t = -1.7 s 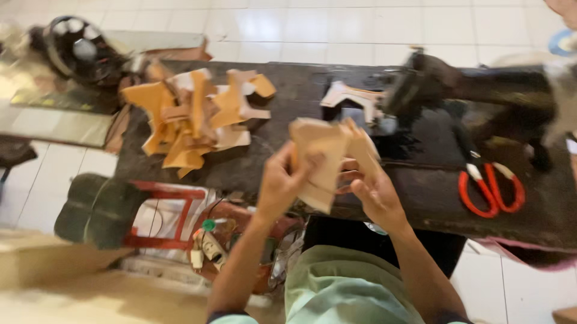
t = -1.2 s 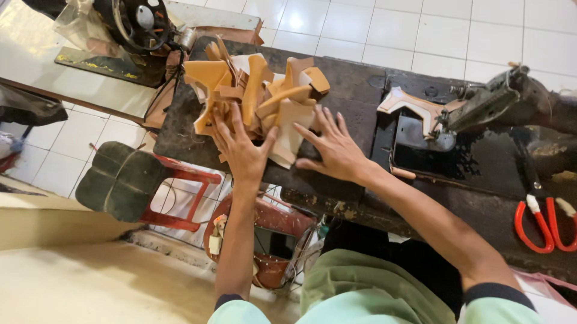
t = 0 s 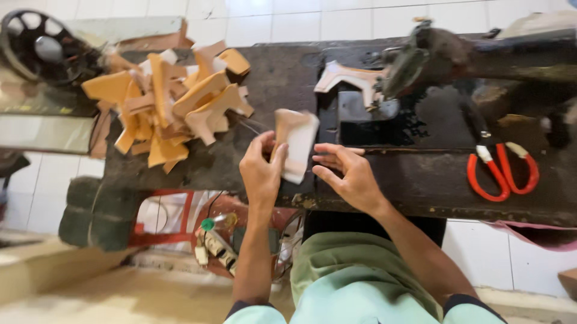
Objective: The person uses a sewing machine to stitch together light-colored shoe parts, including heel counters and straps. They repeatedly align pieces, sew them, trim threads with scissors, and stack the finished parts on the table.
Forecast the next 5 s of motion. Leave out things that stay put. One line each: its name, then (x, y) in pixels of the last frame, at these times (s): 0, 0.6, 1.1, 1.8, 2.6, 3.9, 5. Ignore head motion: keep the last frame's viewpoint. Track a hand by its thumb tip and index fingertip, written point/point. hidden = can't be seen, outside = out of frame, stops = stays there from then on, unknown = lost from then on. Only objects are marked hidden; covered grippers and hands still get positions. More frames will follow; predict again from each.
tan heel piece with white lining: (295, 144) (401, 168) (403, 165) (400, 170) (395, 170) (405, 129) (406, 119)
left hand: (285, 144)/(272, 133) (382, 186)/(380, 162) (388, 174)/(383, 150) (388, 170)/(385, 161) (374, 152)/(375, 146) (373, 134)/(379, 123) (369, 129)/(376, 116)
right hand: (318, 168)/(319, 149) (390, 175)/(392, 166) (393, 173)/(395, 165) (389, 167)/(391, 157) (394, 157)/(403, 158) (407, 70)/(421, 28) (486, 166)/(508, 142)

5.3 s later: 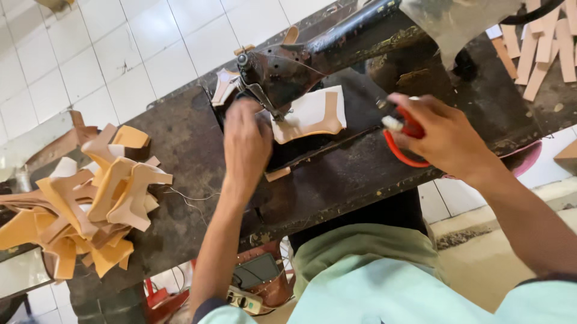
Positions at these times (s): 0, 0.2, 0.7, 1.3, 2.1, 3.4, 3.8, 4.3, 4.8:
red-handled scissors: (397, 119) (357, 118) (354, 107) (411, 107) stops
tan heel piece with white lining: (309, 115) (309, 115) (309, 115) (314, 109) (311, 105) (309, 120) (310, 122) (303, 127) (298, 126)
left hand: (260, 118)/(257, 107) (259, 84)/(255, 60) (242, 62)/(239, 62) (300, 139)/(300, 121) (311, 122)/(304, 104) (311, 146)/(308, 126) (301, 146)/(300, 127) (285, 144)/(287, 131) (289, 159)/(285, 136)
right hand: (389, 137)/(390, 99) (342, 138)/(360, 104) (342, 128)/(366, 106) (342, 143)/(345, 101) (310, 120)/(311, 101) (313, 95)/(308, 91) (310, 98)/(305, 95) (314, 136)/(335, 125) (316, 146)/(308, 140)

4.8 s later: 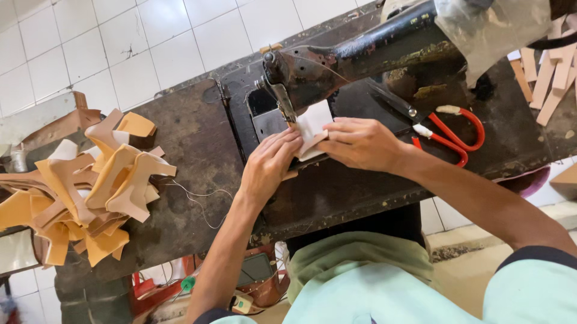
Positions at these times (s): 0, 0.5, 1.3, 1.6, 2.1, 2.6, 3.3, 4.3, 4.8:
tan heel piece with white lining: (311, 130) (313, 130) (312, 122) (312, 121) (319, 117) (310, 126) (293, 120) (260, 123) (252, 101)
left hand: (299, 163)/(298, 140) (303, 164)/(304, 150) (297, 155)/(307, 134) (294, 149)/(302, 132) (291, 145)/(295, 134) (296, 136)/(281, 114) (287, 133)/(280, 117) (302, 131)/(282, 124) (289, 127)/(279, 120)
right hand: (328, 151)/(321, 145) (335, 159)/(331, 154) (337, 145)/(329, 134) (336, 149)/(324, 137) (323, 163)/(309, 152) (314, 107)/(318, 108) (312, 105)/(304, 97) (341, 122)/(334, 104) unknown

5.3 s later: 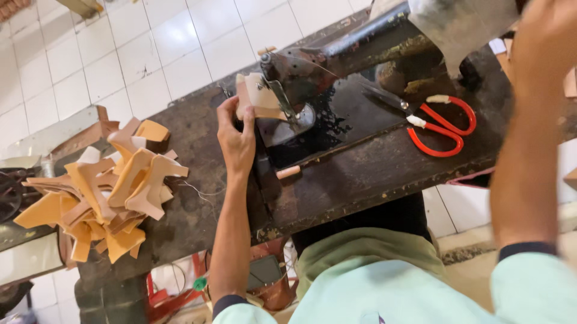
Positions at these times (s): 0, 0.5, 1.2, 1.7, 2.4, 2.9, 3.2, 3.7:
tan heel piece with white lining: (259, 97) (257, 103) (266, 140) (267, 139) (267, 139) (267, 139) (267, 139) (272, 135)
tan strap with white tip: hidden hidden hidden (570, 30) (372, 157) (352, 181) (364, 165) (364, 165)
small white fastener patch: hidden hidden hidden hidden (368, 136) (353, 155) (377, 125) (310, 126)
black sewing machine handwheel: (532, 9) (536, 4) outside stops
left hand: (250, 109)/(238, 100) (243, 119)/(219, 107) (307, 163)/(303, 155) (378, 162)/(379, 154) (364, 152)/(363, 146) (352, 164)/(351, 167) (341, 152)/(331, 139) (297, 147)/(296, 131)
right hand: outside (284, 82)/(280, 70) (455, 125)/(452, 119) (559, 24)/(570, 24) (378, 159)/(382, 145) (361, 159)/(366, 142) (389, 126)/(396, 118) (318, 123)/(318, 119)

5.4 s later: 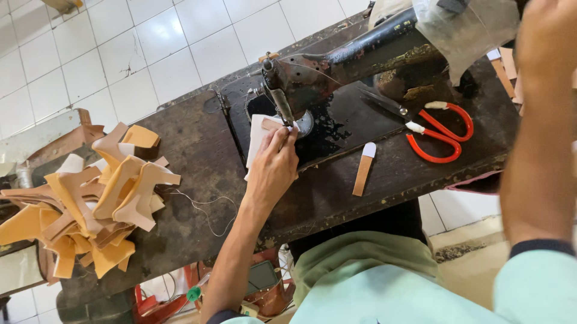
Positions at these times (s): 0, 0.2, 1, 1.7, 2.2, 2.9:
tan heel piece with white lining: (267, 140) (266, 139) (266, 130) (314, 154) (314, 142) (268, 110)
black sewing machine handwheel: hidden (532, 18) (522, 40) (522, 40) (522, 40) hidden
left hand: (293, 154)/(294, 127) (290, 154)/(292, 132) (287, 150)/(287, 130) (295, 144)/(288, 131) (289, 139)/(277, 128) (294, 142)/(280, 135)

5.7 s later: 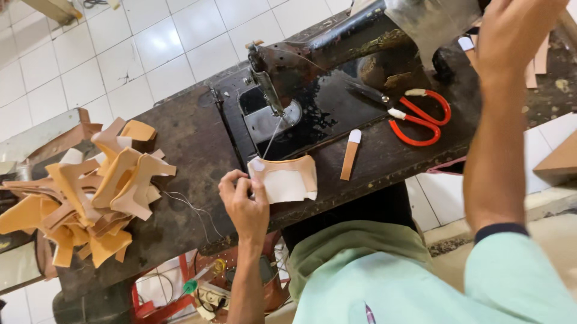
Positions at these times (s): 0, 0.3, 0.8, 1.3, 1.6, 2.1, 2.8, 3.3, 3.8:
tan heel piece with white lining: (284, 179) (261, 140) (256, 137) (253, 134) (253, 134) (246, 126) (246, 120) (245, 112) (243, 111)
tan strap with white tip: (350, 155) (350, 155) (346, 136) (304, 102) (305, 104) (300, 105) (301, 105) (301, 109) (296, 108)
small white fastener patch: (258, 166) (234, 130) (237, 124) (235, 120) (235, 120) (234, 109) (236, 102) (241, 94) (237, 95)
left hand: (255, 180)/(253, 187) (237, 140)/(224, 143) (289, 141)/(280, 131) (288, 143)/(282, 133) (288, 143)/(282, 134) (283, 142)/(282, 117) (279, 143)/(281, 120) (275, 141)/(276, 124) (275, 134)/(276, 121)
right hand: outside (360, 174)/(355, 147) (345, 140)/(343, 128) (297, 112)/(299, 112) (295, 113)/(297, 112) (365, 78)/(370, 66) (420, 38)/(420, 31) (287, 101)/(285, 88) (306, 113)/(300, 110)

